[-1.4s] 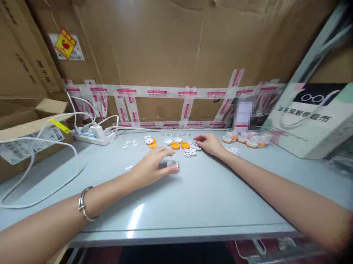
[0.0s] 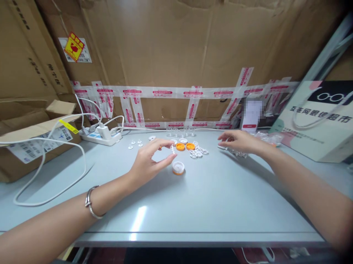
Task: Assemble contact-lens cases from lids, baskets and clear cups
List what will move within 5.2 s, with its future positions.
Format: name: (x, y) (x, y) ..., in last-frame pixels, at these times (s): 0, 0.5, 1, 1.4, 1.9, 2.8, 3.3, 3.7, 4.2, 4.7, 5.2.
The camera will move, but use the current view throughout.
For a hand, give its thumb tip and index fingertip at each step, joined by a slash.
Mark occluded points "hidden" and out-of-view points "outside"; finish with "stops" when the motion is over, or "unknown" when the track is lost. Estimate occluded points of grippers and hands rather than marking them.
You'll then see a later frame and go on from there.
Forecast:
white basket holder stem: (173, 150) (176, 154) (179, 156) (178, 156) (178, 157) (177, 154) (181, 144) (177, 142) (169, 140) (172, 142) (181, 146)
white lens basket: (222, 148) (195, 145) (182, 155) (181, 156) (181, 156) (179, 150) (184, 137) (179, 135) (171, 133) (173, 134) (182, 139)
white lens basket: hidden hidden hidden hidden hidden hidden hidden hidden (205, 149) (205, 143) (184, 149)
left hand: (173, 155)/(174, 146) (177, 159)/(179, 150) (179, 161)/(184, 152) (178, 160)/(183, 153) (178, 161)/(184, 153) (178, 155)/(178, 155) (184, 146)/(184, 142) (179, 143)/(181, 143) (173, 140)/(173, 140) (176, 142)/(177, 141) (181, 145)/(186, 148)
right hand: (217, 144)/(217, 142) (196, 144)/(196, 145) (182, 153)/(181, 153) (182, 155)/(179, 157) (182, 158)/(180, 156) (181, 158)/(183, 156) (185, 149)/(190, 149) (190, 149)/(188, 146) (208, 150)/(209, 148) (207, 145)/(210, 148) (186, 147)/(189, 150)

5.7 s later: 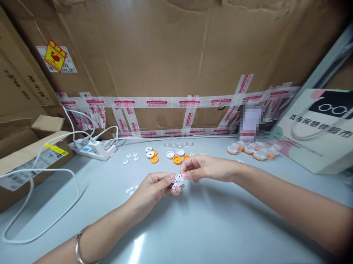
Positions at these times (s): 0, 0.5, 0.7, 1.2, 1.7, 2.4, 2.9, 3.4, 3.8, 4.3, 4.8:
white basket holder stem: (177, 181) (176, 178) (176, 178) (178, 175) (178, 174) (176, 178) (176, 177) (174, 177) (178, 165) (177, 181) (175, 182)
white lens basket: (175, 186) (177, 181) (177, 181) (176, 176) (176, 176) (174, 178) (174, 177) (173, 178) (180, 166) (177, 179) hidden
white lens basket: (179, 178) (179, 177) (177, 176) (180, 173) (180, 173) (178, 178) (178, 177) (176, 177) (182, 165) (179, 179) hidden
left hand: (177, 174)/(182, 186) (178, 178)/(181, 180) (178, 178)/(181, 180) (180, 182)/(185, 180) (175, 178)/(181, 175) (179, 181)/(178, 180) (179, 183)/(182, 178) (179, 179)/(178, 179) (177, 178)/(175, 168) (179, 193)/(176, 186) (179, 193)/(176, 187)
right hand: (183, 179)/(185, 181) (179, 177)/(181, 179) (177, 174)/(180, 173) (181, 178)/(174, 173) (181, 179)/(175, 173) (178, 185)/(177, 181) (182, 182)/(175, 177) (179, 182)/(174, 177) (182, 170)/(179, 165) (179, 181)/(170, 179) (177, 183)/(172, 184)

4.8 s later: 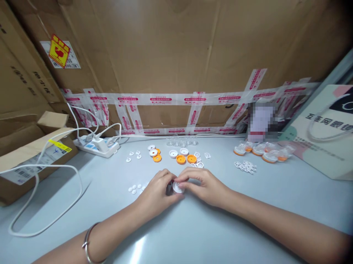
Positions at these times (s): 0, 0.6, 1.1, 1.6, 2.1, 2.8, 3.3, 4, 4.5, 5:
orange lid with white insert: (178, 188) (178, 189) (173, 175) (170, 169) (168, 168) (167, 168) (166, 169) (166, 173) (164, 170) (163, 169)
white basket holder stem: (178, 183) (174, 175) (171, 169) (170, 162) (173, 161) (172, 158) (170, 160) (173, 167) (168, 161) (167, 162)
white lens basket: hidden hidden (170, 168) (168, 160) (173, 160) (172, 157) (170, 158) (173, 165) (167, 159) (167, 160)
white lens basket: hidden hidden (171, 168) (171, 160) (175, 160) (174, 158) (172, 158) (175, 166) (169, 159) (169, 161)
clear plastic cup: (195, 143) (195, 143) (195, 143) (198, 133) (173, 144) (169, 156) (165, 159) (170, 166) (165, 159) (165, 161)
left hand: (183, 194)/(179, 188) (183, 197)/(178, 189) (179, 181)/(177, 174) (176, 173)/(173, 163) (173, 171)/(175, 157) (171, 170)/(170, 164) (170, 173)/(169, 164) (173, 178)/(171, 171) (167, 169)/(164, 166) (168, 171)/(163, 169)
right hand: (180, 184)/(175, 185) (179, 188)/(174, 188) (197, 139)/(194, 137) (195, 136)/(197, 129) (179, 147)/(179, 138) (173, 163)/(171, 154) (173, 159)/(175, 155) (172, 168)/(181, 167) (169, 180)/(166, 153) (170, 180)/(168, 157)

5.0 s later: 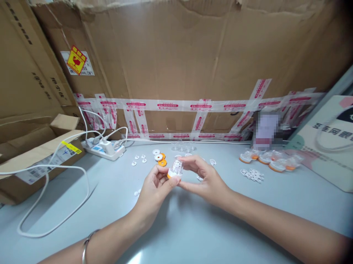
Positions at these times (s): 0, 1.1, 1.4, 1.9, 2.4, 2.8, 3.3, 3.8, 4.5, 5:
orange lid with white insert: (174, 175) (252, 166) (268, 165) stops
clear plastic cup: (178, 166) (255, 160) (272, 159) stops
small white stemmed disc: hidden (144, 161) (141, 160) (138, 159) (147, 159) (193, 200) (195, 203) stops
orange lid: (162, 163) (162, 163) (162, 163) (162, 163) (162, 163) (162, 163) (164, 164) (189, 186) (194, 202) (194, 202)
left hand: (178, 176)/(172, 174) (180, 179)/(177, 173) (170, 166)/(168, 161) (138, 159)/(142, 159) (152, 161)/(156, 163) (192, 199)/(201, 204) (166, 168)/(168, 167) (178, 183)/(186, 189) (151, 173)/(153, 178) (139, 173)/(141, 176)

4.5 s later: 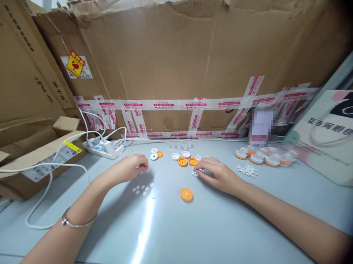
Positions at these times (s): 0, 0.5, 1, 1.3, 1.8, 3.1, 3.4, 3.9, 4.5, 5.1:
orange lid: (186, 194) (186, 194) (186, 194) (185, 199) (183, 195) (184, 191) (182, 189) stops
small white gear: hidden hidden (137, 167) (161, 172) (179, 186) hidden (181, 185) (180, 185) hidden hidden
left hand: (146, 170)/(148, 174) (136, 170)/(138, 172) (138, 170)/(139, 173) (159, 172)/(161, 175) (178, 186)/(179, 189) (178, 194)/(180, 195) (177, 188)/(180, 188) (178, 191)/(183, 190) stops
right hand: (199, 172)/(195, 173) (199, 172)/(195, 173) (195, 179)/(192, 177) (185, 199)/(183, 182) (187, 203)/(181, 192) (183, 197)/(180, 190) (184, 196)/(177, 183) (185, 194)/(181, 188) (185, 194)/(180, 190) (185, 194)/(181, 193)

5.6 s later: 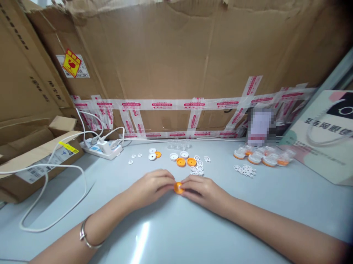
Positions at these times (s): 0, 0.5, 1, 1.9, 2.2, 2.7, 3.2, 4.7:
small white gear: hidden (147, 182) (160, 184) (177, 191) stops
small white gear: hidden (151, 197) (151, 197) (151, 197) (152, 199) (179, 185) (186, 180) (181, 187)
left hand: (170, 184)/(177, 185) (149, 183)/(151, 183) (156, 185)/(162, 188) (162, 191)/(166, 188) (151, 203)/(154, 201) (174, 187)/(178, 189) (171, 190)/(179, 191) (172, 194)/(180, 194)
right hand: (183, 194)/(179, 191) (186, 193)/(182, 186) (187, 195)/(177, 181) (184, 196)/(178, 184) (184, 195)/(180, 180) (184, 190)/(180, 184) (189, 183)/(185, 186) (188, 190)/(182, 192)

